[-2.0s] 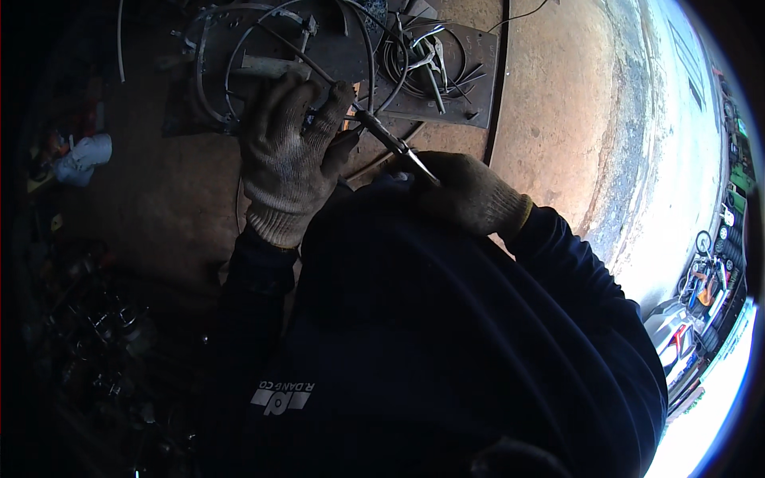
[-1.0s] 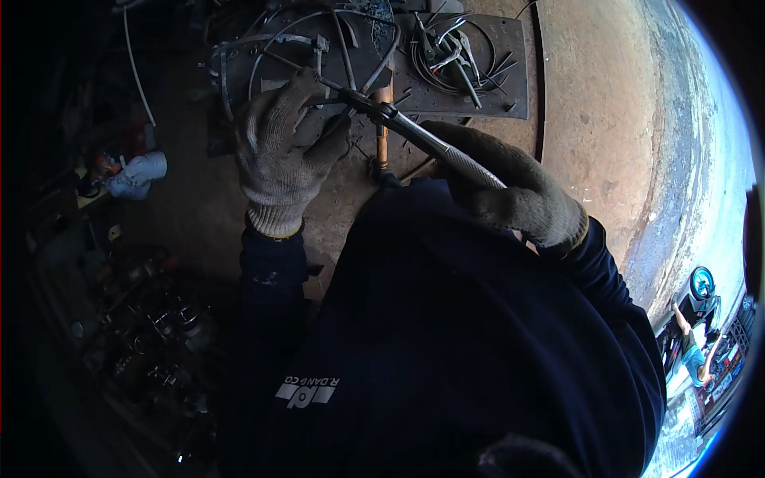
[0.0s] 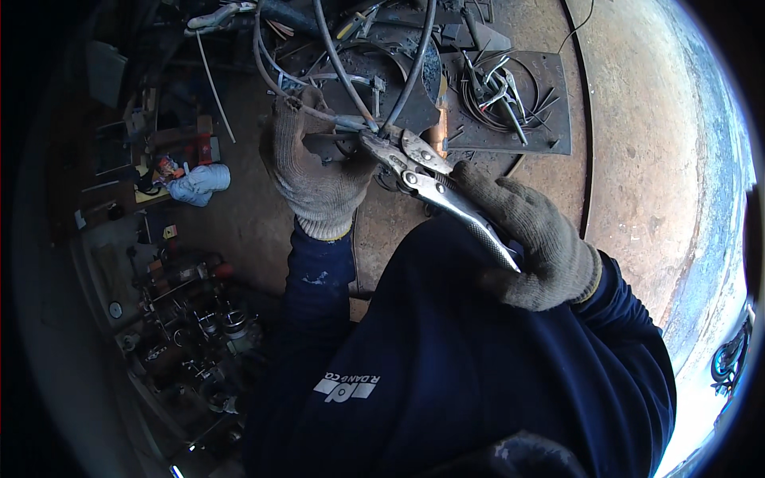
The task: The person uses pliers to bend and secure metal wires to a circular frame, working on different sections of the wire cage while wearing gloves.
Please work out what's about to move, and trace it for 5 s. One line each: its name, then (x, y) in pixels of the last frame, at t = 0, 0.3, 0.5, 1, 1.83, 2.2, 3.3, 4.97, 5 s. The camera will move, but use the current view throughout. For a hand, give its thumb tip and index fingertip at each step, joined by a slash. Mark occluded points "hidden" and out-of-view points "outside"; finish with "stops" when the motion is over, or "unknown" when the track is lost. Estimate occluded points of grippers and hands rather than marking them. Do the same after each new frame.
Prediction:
silver locking pliers: (428, 179) (424, 181) (416, 182) (401, 187) (423, 185) (429, 163) (468, 164) (482, 164) (480, 164)
circular wire cage frame: (343, 57) (339, 63) (321, 71) (244, 109) (348, 75) (359, 88) (379, 110) (385, 113) (385, 113)
left hand: (380, 129)/(315, 95) (384, 130)/(314, 91) (394, 135)/(327, 93) (348, 148)/(333, 120) (378, 142)/(356, 103) (392, 144)/(378, 104) (436, 155)/(426, 117) (439, 156)/(421, 111) (438, 156)/(420, 112)
right hand: (492, 276)/(465, 171) (485, 273)/(459, 177) (478, 267)/(446, 177) (473, 240)/(412, 212) (476, 275)/(450, 178) (488, 223)/(452, 166) (480, 184)/(485, 173) (496, 217)/(469, 180) (495, 218)/(467, 181)

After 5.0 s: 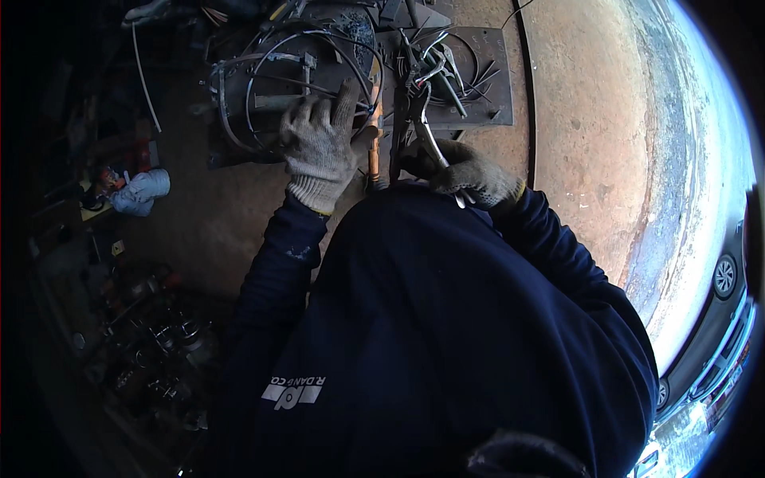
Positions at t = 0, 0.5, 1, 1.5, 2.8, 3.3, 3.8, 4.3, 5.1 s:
silver locking pliers: (416, 131) (407, 127) (405, 124) (401, 130) (493, 159) (484, 155) (484, 162) (420, 115) (487, 160)
circular wire cage frame: (314, 88) (315, 88) (314, 88) (322, 91) (410, 131) (405, 134) (402, 124) (398, 134) (487, 162)
orange angle grinder: (375, 117) (375, 117) (375, 117) (375, 117) (375, 117) (378, 92) (378, 87) (371, 90) (387, 94)
left hand: (371, 129)/(351, 84) (371, 128)/(347, 87) (374, 138)/(356, 104) (414, 158)/(399, 124) (405, 126)/(377, 101) (379, 117)/(363, 105) (386, 121)/(368, 113) (373, 133)/(361, 122) (392, 130)/(361, 113)
right hand: (436, 185)/(403, 151) (430, 182)/(399, 153) (427, 180)/(398, 144) (430, 200)/(404, 158) (491, 184)/(485, 170) (482, 184)/(476, 171) (483, 190)/(476, 177) (428, 142)/(419, 135) (485, 192)/(476, 180)

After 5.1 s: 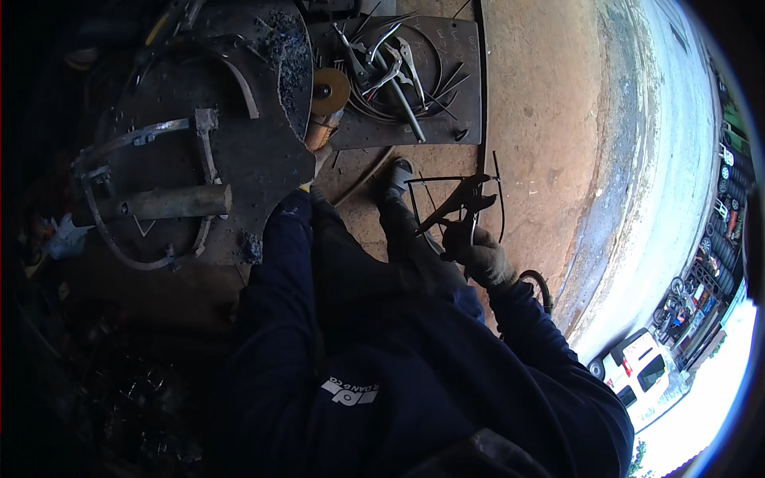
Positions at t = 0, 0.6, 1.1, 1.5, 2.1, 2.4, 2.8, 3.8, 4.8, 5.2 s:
silver locking pliers: (457, 207) (458, 205) (455, 195) (469, 230) (575, 297) (573, 265) (525, 259) (457, 345) (484, 275) (419, 287)
circular wire cage frame: (457, 209) (459, 203) (458, 190) (446, 211) (503, 285) (501, 259) (483, 246) (239, 167) (263, 284) (269, 279)
orange angle grinder: (323, 119) (322, 86) (302, 162) stops
left hand: (328, 149)/(288, 129) (323, 115)/(283, 96) (343, 178)/(315, 161) (366, 190)/(340, 139) (359, 255)/(375, 220) (442, 270)/(393, 243) (444, 260)/(361, 244) (81, 134)/(104, 163) (125, 186)/(156, 205) (161, 224)/(201, 188)
right hand: (457, 251)/(443, 229) (462, 251)/(446, 229) (468, 263)/(437, 223) (491, 326)/(436, 269) (563, 371)/(522, 305) (555, 343)/(538, 274) (507, 317)/(512, 286) (495, 408)/(450, 363) (551, 360)/(447, 264) (497, 360)/(386, 272)

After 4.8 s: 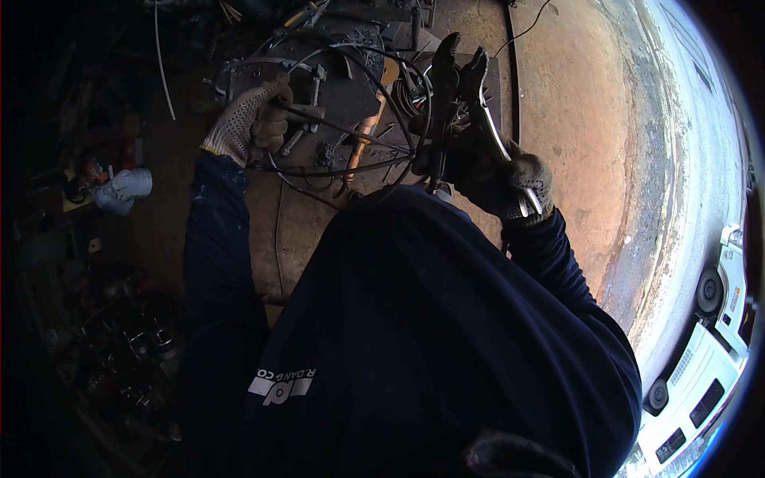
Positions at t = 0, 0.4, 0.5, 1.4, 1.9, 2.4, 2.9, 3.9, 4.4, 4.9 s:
silver locking pliers: (460, 114) (430, 124) (431, 123) (420, 123) (427, 146) (419, 165) (422, 190) (409, 190) stops
circular wire cage frame: (349, 122) (344, 144) (346, 145) (346, 136) (345, 128) (346, 131) (348, 127) (351, 132) stops
left hand: (277, 75)/(289, 94) (278, 114)/(306, 111) (310, 127)/(322, 116) (384, 185)/(361, 136) (341, 176)/(352, 132) (341, 177)/(353, 136) (351, 170)/(348, 132) (340, 183)/(349, 138) (341, 184)/(354, 139) (342, 185)/(359, 143)
right hand: (518, 175)/(448, 131) (477, 168)/(415, 140) (476, 165)/(416, 139) (432, 168)/(406, 146) (475, 212)/(412, 169) (461, 259)/(417, 182) (462, 261)/(431, 209) (435, 249)/(422, 212) (432, 252)/(427, 213) (434, 255)/(426, 189)

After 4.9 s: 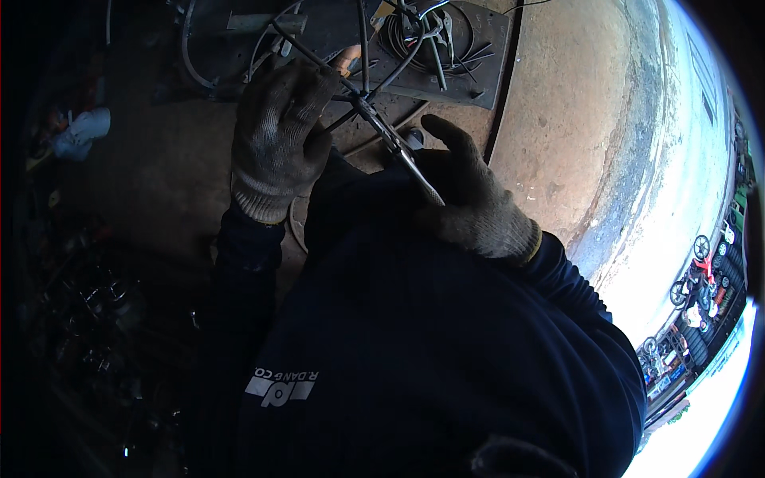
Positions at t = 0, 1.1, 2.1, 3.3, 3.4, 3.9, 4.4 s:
silver locking pliers: (393, 142) (437, 160) (440, 148) (386, 150) stops
circular wire cage frame: (335, 54) (323, 57) (307, 67) (318, 70) (318, 70) (321, 73) (335, 73)
right hand: (419, 223)/(415, 138) (454, 213)/(427, 168) (463, 214)/(425, 153) (391, 212)/(379, 146) (393, 211)/(377, 153) (391, 208)/(380, 164) (403, 205)/(387, 156)

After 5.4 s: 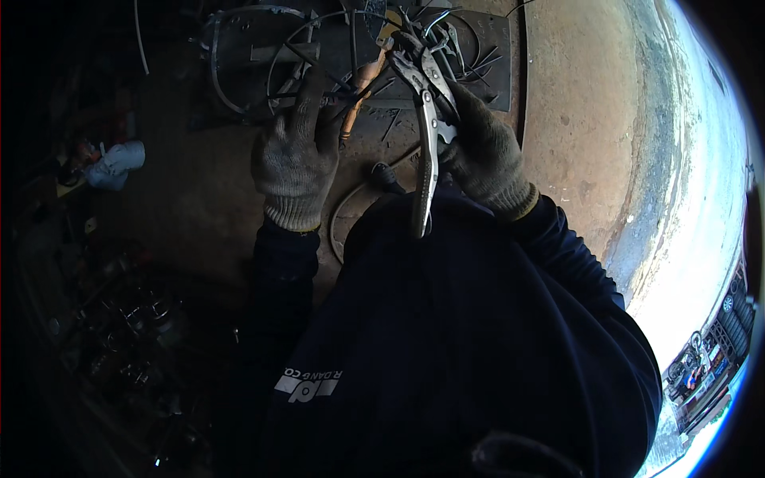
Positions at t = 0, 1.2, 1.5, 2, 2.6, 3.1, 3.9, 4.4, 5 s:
silver locking pliers: (430, 108) (341, 99) (344, 99) (349, 101) (364, 93) (403, 105) (421, 143) (417, 145) (412, 147)
circular wire cage frame: (329, 66) (331, 38) (331, 38) (331, 38) (331, 38) (339, 52) (337, 71) (339, 72) (343, 75)
left hand: (322, 115)/(321, 80) (317, 71)/(334, 81) (328, 70)/(334, 76) (353, 97)/(354, 81) (346, 117)/(353, 90) (370, 110)/(364, 69) (362, 114)/(334, 69) (340, 92)/(327, 81) (347, 93)/(333, 86)
right hand: (428, 152)/(444, 81) (433, 120)/(417, 137) (427, 132)/(427, 124) (353, 200)/(428, 66) (341, 161)/(399, 53) (396, 160)/(402, 82) (444, 172)/(407, 145) (436, 181)/(408, 142) (432, 184)/(409, 144)

